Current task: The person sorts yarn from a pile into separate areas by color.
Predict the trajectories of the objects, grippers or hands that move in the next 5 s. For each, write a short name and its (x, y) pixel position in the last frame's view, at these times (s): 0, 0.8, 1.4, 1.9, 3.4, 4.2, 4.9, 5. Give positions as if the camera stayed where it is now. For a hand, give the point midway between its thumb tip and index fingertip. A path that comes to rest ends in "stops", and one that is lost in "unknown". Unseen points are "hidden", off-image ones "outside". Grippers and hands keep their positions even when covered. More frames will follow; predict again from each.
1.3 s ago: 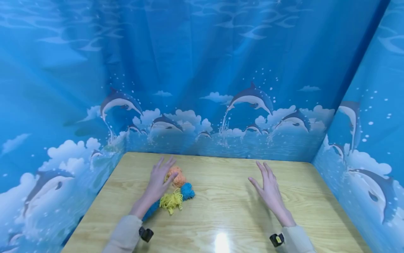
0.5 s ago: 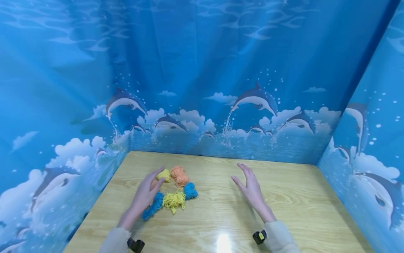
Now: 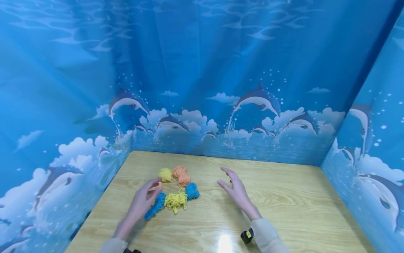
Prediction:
small blue yarn ball: (192, 191) (192, 191) (191, 191) (193, 191) (221, 180) (249, 181) (261, 185) (261, 186)
left hand: (161, 183) (161, 199) (159, 202) stops
right hand: (220, 174) (195, 183) (188, 190) (189, 192) (219, 180) (247, 180) (259, 185) (260, 186)

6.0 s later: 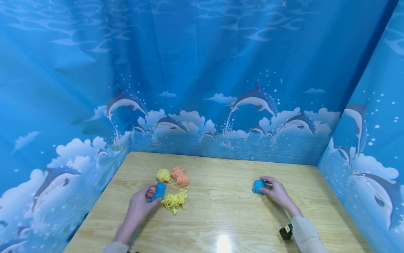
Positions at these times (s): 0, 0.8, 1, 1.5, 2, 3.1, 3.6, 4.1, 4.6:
long blue yarn skein: (158, 192) (165, 180) (170, 177) (187, 171) (205, 170) (233, 177) (239, 180) (241, 183) (246, 184)
left hand: (158, 192) (165, 181) (170, 177) (187, 171) (206, 170) (233, 179) (239, 182) (241, 182) (243, 179)

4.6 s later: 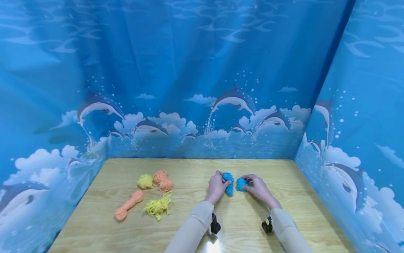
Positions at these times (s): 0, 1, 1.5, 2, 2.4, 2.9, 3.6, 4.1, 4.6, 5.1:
left hand: (227, 178) (225, 176) (220, 175) (205, 170) (193, 167) (173, 169) (151, 171) (147, 176) (147, 178) (147, 179)
right hand: (242, 182) (243, 177) (238, 176) (227, 177) (217, 178) (199, 181) (173, 192) (159, 199) (156, 206) (157, 209)

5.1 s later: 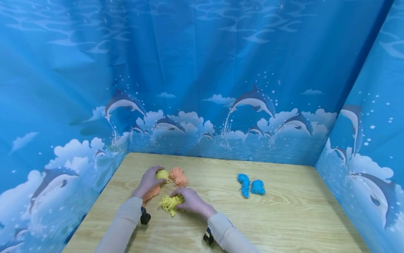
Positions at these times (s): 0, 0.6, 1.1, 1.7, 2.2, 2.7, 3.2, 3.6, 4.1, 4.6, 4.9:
loose yellow yarn bundle: (172, 203) (173, 201) (185, 187) (206, 177) (215, 177) (217, 179) stops
yellow yarn ball: (162, 176) (162, 176) (162, 176) (162, 176) (162, 176) (162, 176) (162, 176) (161, 175) (163, 171) (167, 166) (174, 165)
left hand: (163, 175) (163, 175) (164, 175) (164, 175) (164, 175) (164, 176) (165, 175) (163, 175) (165, 170) (170, 166) (177, 164)
right hand: (172, 203) (174, 201) (186, 187) (206, 178) (214, 178) (218, 180) stops

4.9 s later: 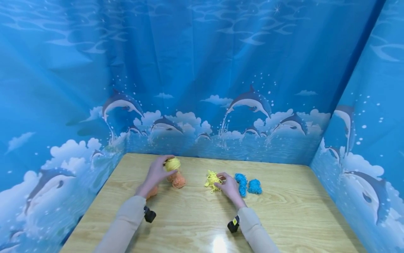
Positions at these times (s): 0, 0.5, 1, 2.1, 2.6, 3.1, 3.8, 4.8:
yellow yarn ball: (172, 164) (184, 165) (194, 174) (200, 180) stops
left hand: (175, 164) (186, 165) (197, 175) (202, 180) (201, 176) (193, 172) (171, 172) (148, 186)
right hand: (215, 180) (215, 180) (215, 180) (213, 181) (213, 176) (212, 171) (195, 170) (178, 175)

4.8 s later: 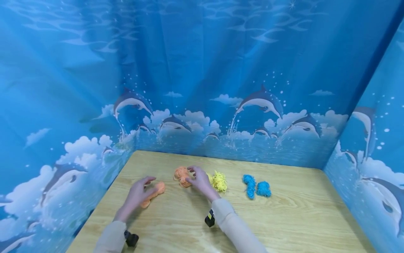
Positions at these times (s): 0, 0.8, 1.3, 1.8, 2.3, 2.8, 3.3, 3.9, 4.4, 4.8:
round orange yarn bundle: (184, 176) (183, 177) (181, 179) (181, 180) (187, 177) (199, 176) (216, 182) (234, 190) (240, 201) (240, 207)
left hand: (156, 183) (155, 192) stops
right hand: (186, 174) (183, 180) (184, 183) (184, 182) (192, 179) (203, 178) (220, 184) (238, 193) (246, 204) (246, 211)

